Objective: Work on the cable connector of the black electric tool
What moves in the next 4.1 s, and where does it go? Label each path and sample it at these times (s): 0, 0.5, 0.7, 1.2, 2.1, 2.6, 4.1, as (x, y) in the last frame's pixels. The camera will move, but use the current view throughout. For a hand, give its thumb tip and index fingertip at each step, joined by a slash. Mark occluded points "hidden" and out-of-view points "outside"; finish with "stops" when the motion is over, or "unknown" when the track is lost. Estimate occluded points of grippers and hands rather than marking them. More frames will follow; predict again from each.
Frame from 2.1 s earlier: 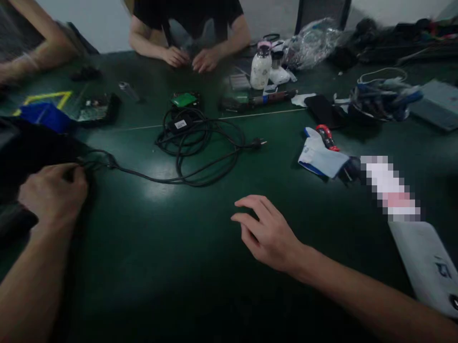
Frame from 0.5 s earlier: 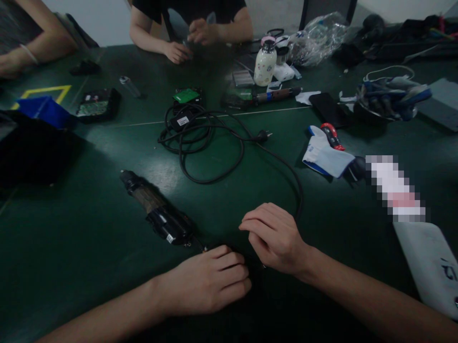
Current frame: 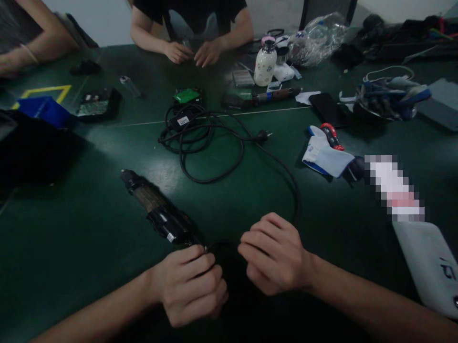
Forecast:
black electric tool: (156, 208) (155, 207) (156, 209) (166, 202) (160, 223) stops
black power cable with plug: (287, 171) (290, 169) (291, 170) (292, 170) (289, 174) (280, 179) (292, 172)
left hand: (224, 296)/(225, 287) (172, 230)/(180, 218) (168, 220)/(167, 198) (192, 207)/(189, 201) (213, 220)/(215, 201) (214, 225)/(214, 204) (214, 230)/(226, 223)
right hand: (247, 254)/(240, 254) (236, 266)/(236, 256) (236, 259)/(238, 251) (237, 240)/(233, 236) (234, 248)/(232, 246) (224, 260)/(228, 259) (234, 231)/(237, 229)

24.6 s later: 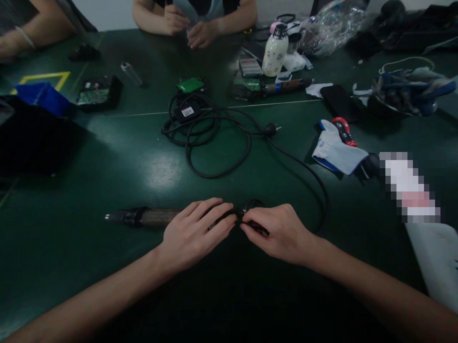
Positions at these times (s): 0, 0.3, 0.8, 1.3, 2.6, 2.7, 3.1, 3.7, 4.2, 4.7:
black electric tool: (167, 217) (166, 218) (168, 216) (166, 208) stops
left hand: (227, 225)/(236, 215) (225, 224)/(235, 217) (229, 226)/(235, 216) (230, 217)/(232, 210) (231, 217)/(235, 208) (231, 216)/(234, 206) (232, 216)/(233, 206) (232, 215)/(232, 205) (232, 217)/(236, 207) (233, 216)/(232, 206)
right hand: (245, 226)/(246, 226) (245, 225)/(245, 227) (244, 225)/(247, 227) (242, 215)/(242, 220) (244, 212)/(250, 216) stops

